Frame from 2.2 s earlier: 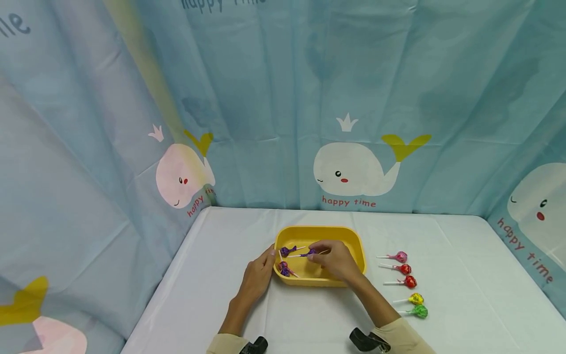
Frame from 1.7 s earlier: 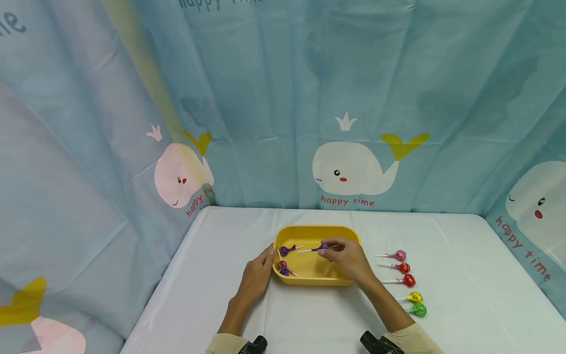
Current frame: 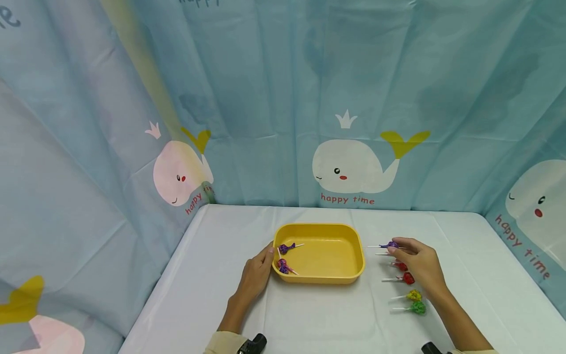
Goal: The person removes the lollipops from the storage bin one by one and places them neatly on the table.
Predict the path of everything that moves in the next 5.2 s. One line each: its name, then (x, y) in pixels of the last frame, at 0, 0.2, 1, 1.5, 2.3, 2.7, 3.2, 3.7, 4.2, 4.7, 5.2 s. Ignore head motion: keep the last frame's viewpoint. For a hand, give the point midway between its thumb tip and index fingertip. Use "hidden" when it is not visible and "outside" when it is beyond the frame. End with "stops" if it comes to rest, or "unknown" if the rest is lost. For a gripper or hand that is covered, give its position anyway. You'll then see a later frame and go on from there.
purple lollipop: (390, 246) (400, 247) (429, 252) (432, 256) (430, 258) stops
right hand: (387, 245) (397, 246) (428, 253) (434, 256) (433, 257) (434, 255) (423, 247) (399, 239) (371, 237) (342, 240) (318, 244)

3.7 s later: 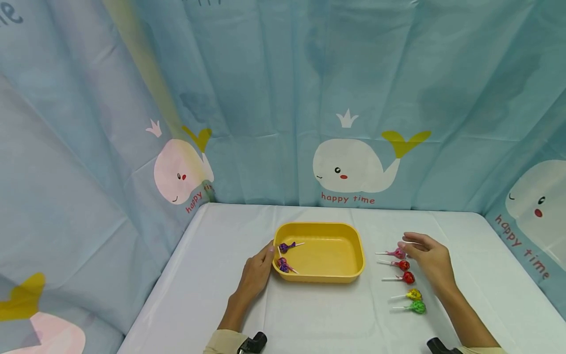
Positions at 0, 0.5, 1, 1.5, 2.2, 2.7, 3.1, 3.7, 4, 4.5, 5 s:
right hand: (400, 239) (371, 236) (342, 240) (319, 243) (299, 246) (287, 249) (281, 255) (277, 264) (276, 268) (277, 271) (281, 262)

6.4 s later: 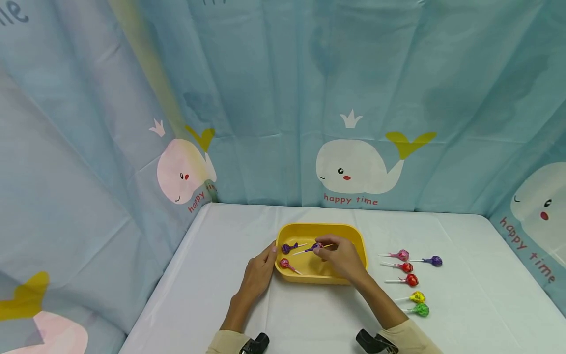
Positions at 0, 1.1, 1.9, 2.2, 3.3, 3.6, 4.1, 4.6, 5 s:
purple lollipop: (315, 247) (359, 244) (394, 249) (409, 252) (440, 269) (441, 271) stops
right hand: (310, 247) (355, 242) (391, 247) (407, 252) (443, 269) (444, 271) (444, 271) (444, 268) (436, 259)

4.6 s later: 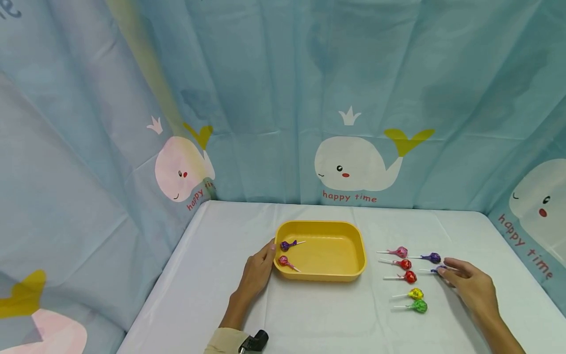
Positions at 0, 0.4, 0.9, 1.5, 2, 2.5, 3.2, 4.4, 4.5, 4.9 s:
right hand: (442, 265) (435, 257) (407, 249) (376, 244) (350, 245) (324, 246) (299, 246) (277, 254) (276, 255) (275, 259)

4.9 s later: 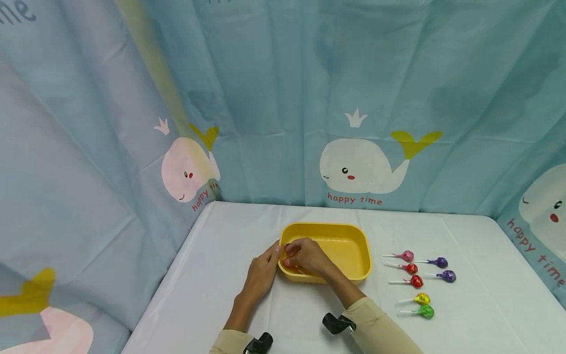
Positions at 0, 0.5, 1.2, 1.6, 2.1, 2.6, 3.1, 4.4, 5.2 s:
pink lollipop: (287, 263) (289, 263) (305, 249) (317, 244) (335, 242) (362, 245) (386, 251) (452, 284) (453, 290)
right hand: (279, 261) (279, 264) (297, 248) (310, 243) (330, 242) (358, 244) (383, 249) (452, 282) (455, 291)

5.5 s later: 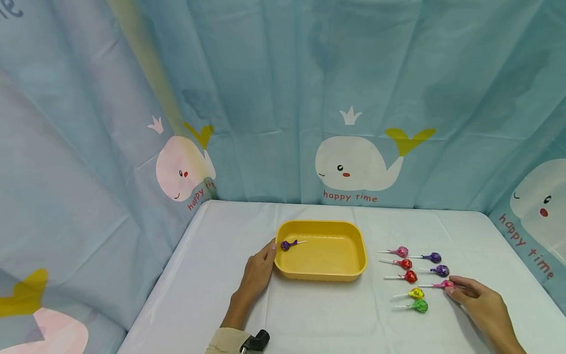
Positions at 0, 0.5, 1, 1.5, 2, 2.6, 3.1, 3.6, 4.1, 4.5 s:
right hand: (448, 286) (448, 277) (424, 265) (393, 254) (369, 248) (345, 248) (320, 247) (304, 244) (292, 240) (286, 241)

